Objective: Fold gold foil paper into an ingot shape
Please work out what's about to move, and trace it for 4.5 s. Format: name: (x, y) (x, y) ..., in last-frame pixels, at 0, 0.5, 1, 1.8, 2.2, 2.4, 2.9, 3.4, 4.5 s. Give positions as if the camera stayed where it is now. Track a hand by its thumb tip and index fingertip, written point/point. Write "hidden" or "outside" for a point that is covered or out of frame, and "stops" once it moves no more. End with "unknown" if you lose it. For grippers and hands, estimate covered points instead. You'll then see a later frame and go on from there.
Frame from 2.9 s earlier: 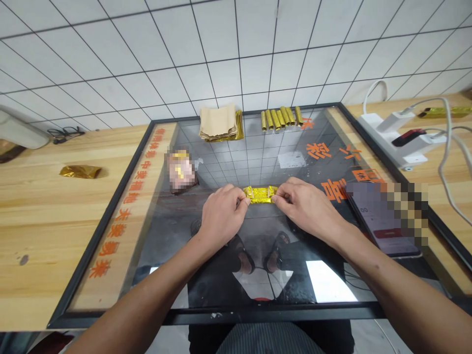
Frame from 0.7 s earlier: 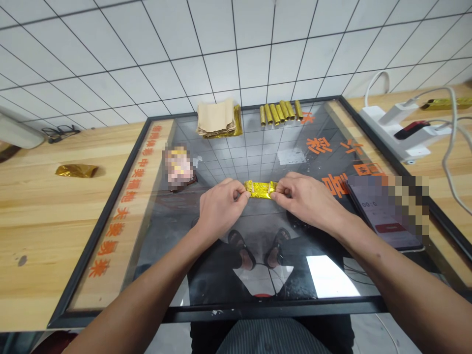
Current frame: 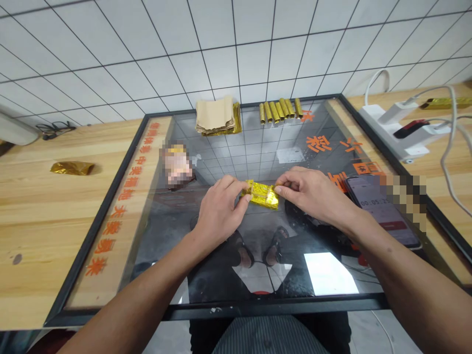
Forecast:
left hand: (245, 195)/(249, 192) (246, 202)/(252, 189) (250, 203)/(251, 191) (238, 195)/(241, 195) (238, 194)/(242, 199) stops
right hand: (279, 188)/(279, 190) (274, 187)/(284, 199) (273, 189)/(273, 190) (273, 188)/(268, 192) (275, 189)/(266, 194) (275, 192)/(265, 195) (268, 188)/(268, 194) stops

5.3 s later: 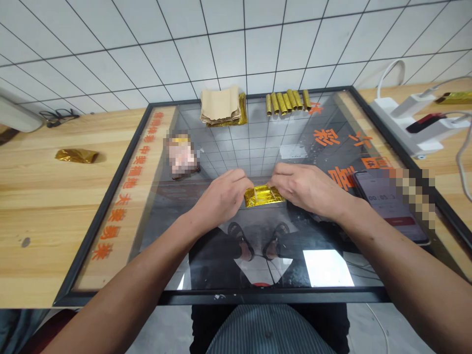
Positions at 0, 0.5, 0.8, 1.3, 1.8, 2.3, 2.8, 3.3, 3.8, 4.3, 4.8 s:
left hand: (244, 188)/(251, 193) (242, 191)/(250, 198) (244, 196)/(250, 199) (253, 200)/(262, 190) (254, 200)/(264, 189) (252, 199)/(262, 190) (236, 194)/(254, 186) (234, 204)/(247, 193) (236, 206)/(252, 195) (257, 176)/(260, 162) (268, 182)/(266, 162)
right hand: (274, 184)/(276, 193) (277, 186)/(274, 193) (282, 190)/(272, 193) (288, 192)/(270, 193) (282, 179)/(278, 182) (278, 183)/(281, 185) (273, 180)/(280, 184) stops

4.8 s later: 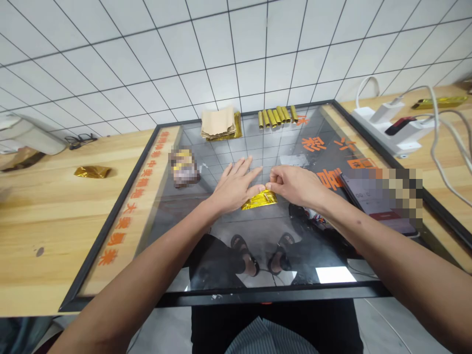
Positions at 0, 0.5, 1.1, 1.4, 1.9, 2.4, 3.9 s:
right hand: (269, 184)/(275, 186) (272, 185)/(276, 186) (273, 186)/(276, 187) (273, 186)/(276, 187) (274, 186)/(276, 187) (274, 185)/(276, 187) (297, 206)/(273, 193)

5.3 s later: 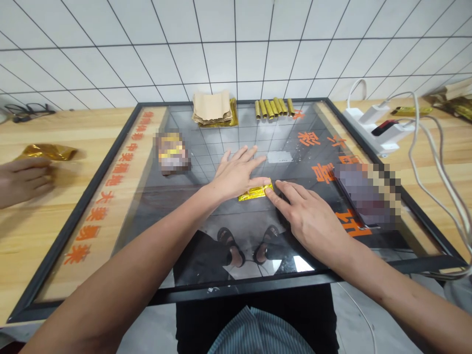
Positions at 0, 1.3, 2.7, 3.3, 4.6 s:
left hand: (269, 179)/(265, 159) (269, 180)/(266, 161) (268, 178)/(267, 157) (245, 200)/(244, 198) (239, 192)/(243, 196)
right hand: (291, 207)/(268, 191) (261, 212)/(249, 200) (290, 198)/(267, 177) (274, 194)/(266, 190) (271, 196)/(265, 190)

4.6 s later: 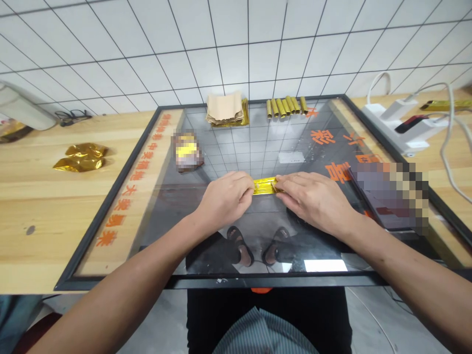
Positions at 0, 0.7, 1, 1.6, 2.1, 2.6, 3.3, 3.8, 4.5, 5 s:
left hand: (249, 189)/(252, 194) (252, 195)/(252, 196) (253, 191)/(252, 195) (253, 190)/(254, 193) (251, 184)/(256, 188) (251, 182)/(255, 186) (246, 182)/(251, 182) (244, 182)/(250, 181) (245, 178)/(251, 183) (245, 178)/(250, 184)
right hand: (280, 194)/(275, 188) (278, 192)/(274, 187) (279, 191)/(275, 187) (281, 185)/(273, 186) (278, 179)/(274, 185) (276, 175)/(272, 181) stops

